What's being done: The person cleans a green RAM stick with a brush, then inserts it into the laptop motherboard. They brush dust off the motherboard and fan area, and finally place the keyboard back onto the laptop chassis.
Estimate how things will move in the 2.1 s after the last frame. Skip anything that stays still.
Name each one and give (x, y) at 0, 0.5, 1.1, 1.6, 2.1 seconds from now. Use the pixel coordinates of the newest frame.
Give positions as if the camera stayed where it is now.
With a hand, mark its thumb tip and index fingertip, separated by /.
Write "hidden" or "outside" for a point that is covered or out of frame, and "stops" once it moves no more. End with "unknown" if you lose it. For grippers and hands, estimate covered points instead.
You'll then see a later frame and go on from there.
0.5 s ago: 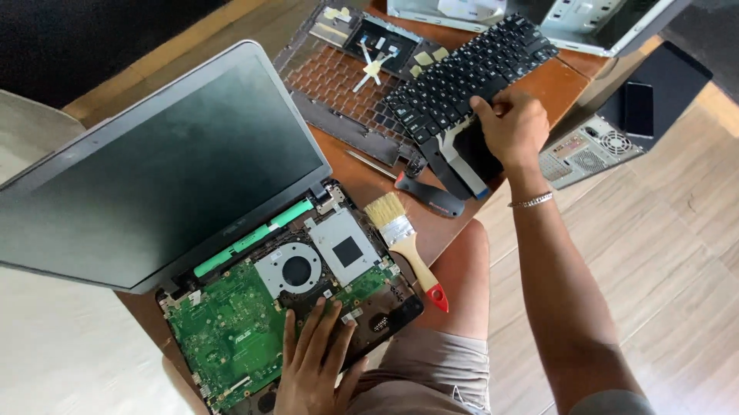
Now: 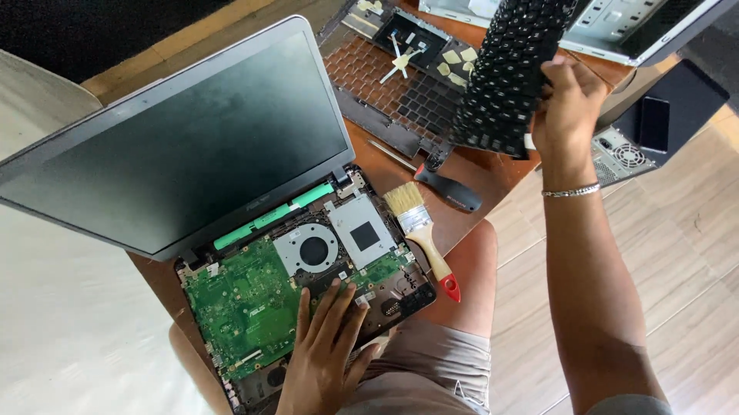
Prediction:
black laptop keyboard: (512, 71) (359, 205) (261, 333) (266, 335) (272, 339)
laptop top case with key grid: (396, 81) (396, 81) (396, 81) (398, 80) (410, 87)
left hand: (379, 344)/(367, 305) (335, 383)/(309, 304) (228, 360)/(224, 339) (239, 377)/(254, 391) (254, 367)/(250, 372)
right hand: (550, 65)/(552, 74) (469, 272)/(476, 269) (479, 106)/(475, 119) (463, 98)/(471, 123) (505, 77)/(496, 82)

